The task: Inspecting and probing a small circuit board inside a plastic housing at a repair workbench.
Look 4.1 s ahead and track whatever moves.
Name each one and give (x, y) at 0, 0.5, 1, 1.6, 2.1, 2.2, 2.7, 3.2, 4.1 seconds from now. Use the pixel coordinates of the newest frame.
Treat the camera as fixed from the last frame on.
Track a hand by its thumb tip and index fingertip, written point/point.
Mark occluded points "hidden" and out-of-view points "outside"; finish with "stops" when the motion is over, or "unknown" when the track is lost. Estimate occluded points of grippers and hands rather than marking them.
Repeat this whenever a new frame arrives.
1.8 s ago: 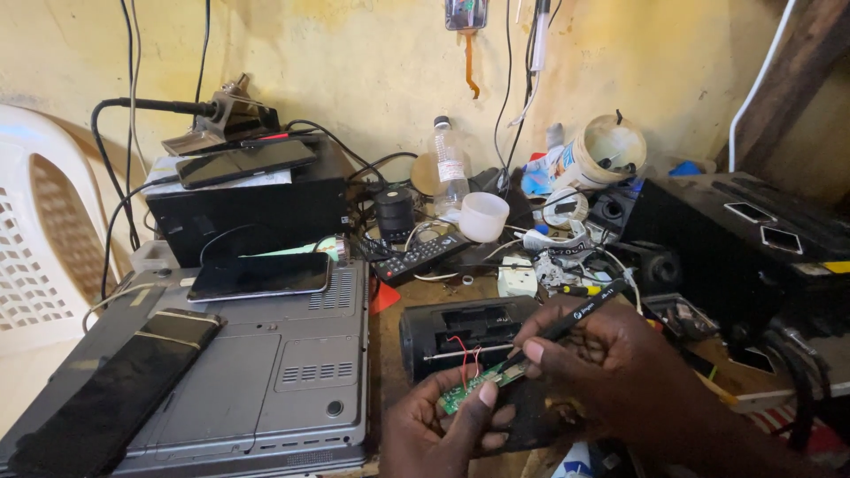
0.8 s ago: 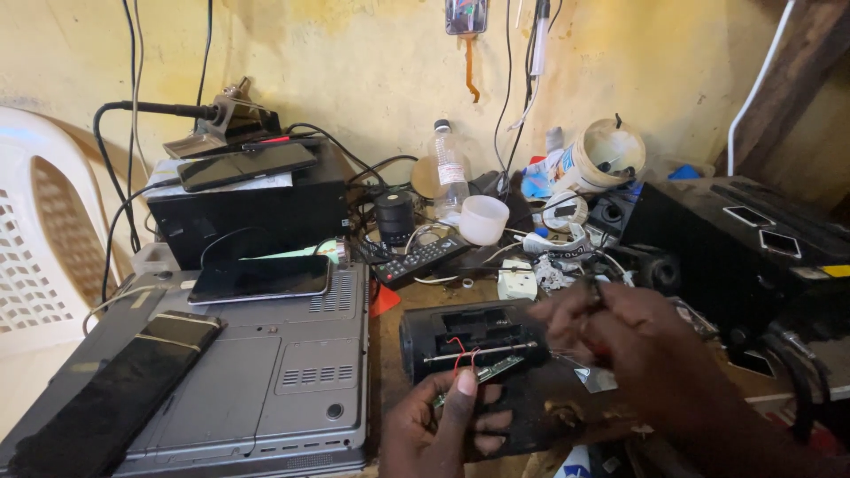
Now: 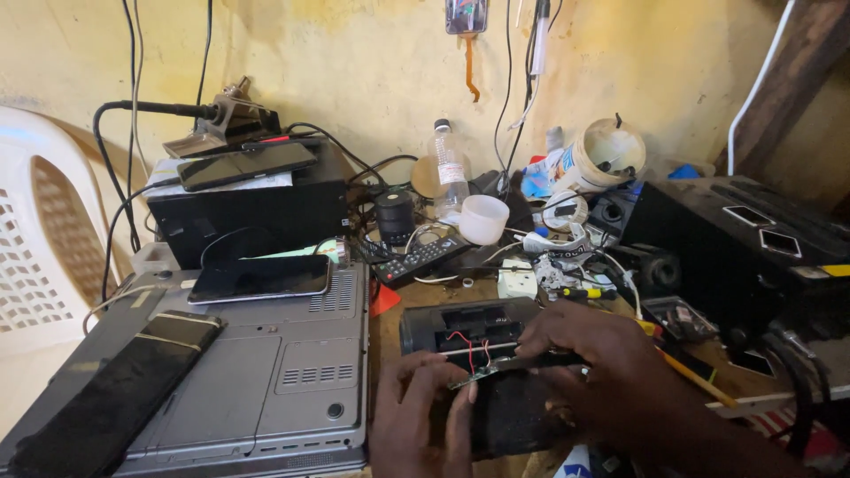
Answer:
small green circuit board: (483, 376) (485, 377) (487, 378) (486, 378) (488, 383) (488, 384) (484, 391) stops
black tweezers: (545, 361) (541, 368) (538, 367) (540, 368) (604, 322) (590, 324) (559, 377) (550, 388) (552, 384)
left hand: (469, 385)/(466, 383) (469, 378)/(466, 388) (454, 380)/(467, 389) (470, 383)/(472, 377) (474, 397)/(468, 364) (471, 394)/(468, 366) stops
right hand: (543, 377)/(528, 359) (537, 380)/(526, 369) (542, 380)/(525, 364) (528, 378)/(524, 367) (571, 326)/(527, 343) (575, 309)/(534, 345) (517, 388)/(504, 379) (507, 396)/(490, 394) (509, 392)/(495, 389)

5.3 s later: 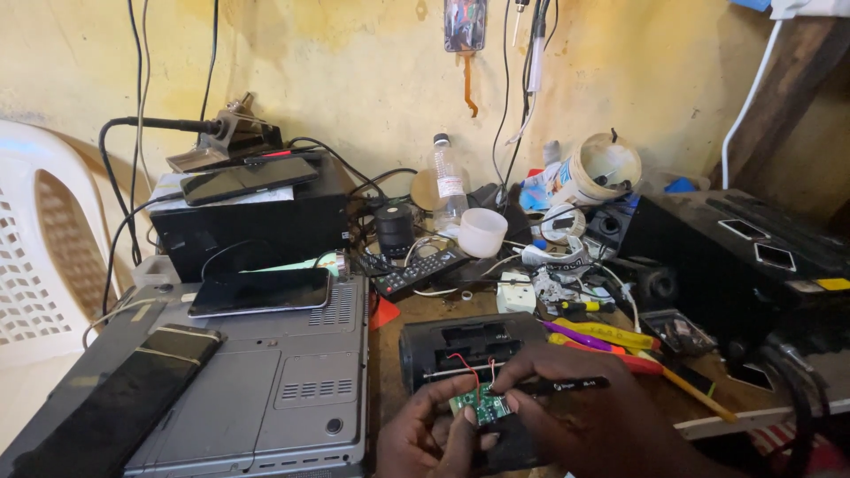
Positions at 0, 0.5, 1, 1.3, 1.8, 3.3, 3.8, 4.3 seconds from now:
small green circuit board: (483, 405) (484, 405) (488, 387) (470, 409) (472, 426) (494, 423) (495, 433) (480, 423)
black tweezers: (551, 386) (556, 381) (558, 372) (542, 405) (548, 464) hidden hidden hidden
left hand: (471, 404)/(472, 381) (472, 404)/(472, 381) (474, 418)/(478, 379) (454, 409)/(446, 389) (453, 423)/(455, 400) unknown
right hand: (511, 397)/(499, 393) (518, 395)/(505, 387) (521, 378)/(507, 369) (508, 406)/(480, 393) (512, 460)/(486, 432) (530, 442)/(500, 432) (533, 453)/(506, 446) (508, 441)/(489, 433)

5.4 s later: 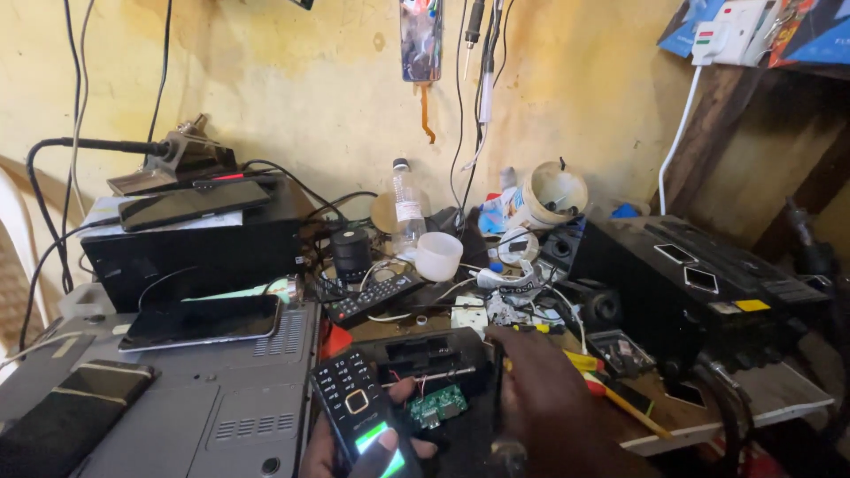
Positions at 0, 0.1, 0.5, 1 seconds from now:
black keypad mobile phone: (364, 418) (362, 419) (363, 411) (389, 402)
left hand: (398, 426)/(375, 379) (395, 428)/(373, 378) (387, 423)/(370, 369) (373, 376)/(348, 353)
right hand: (498, 379)/(484, 336) (523, 384)/(498, 331) (493, 382)/(475, 325) (410, 422)/(398, 398)

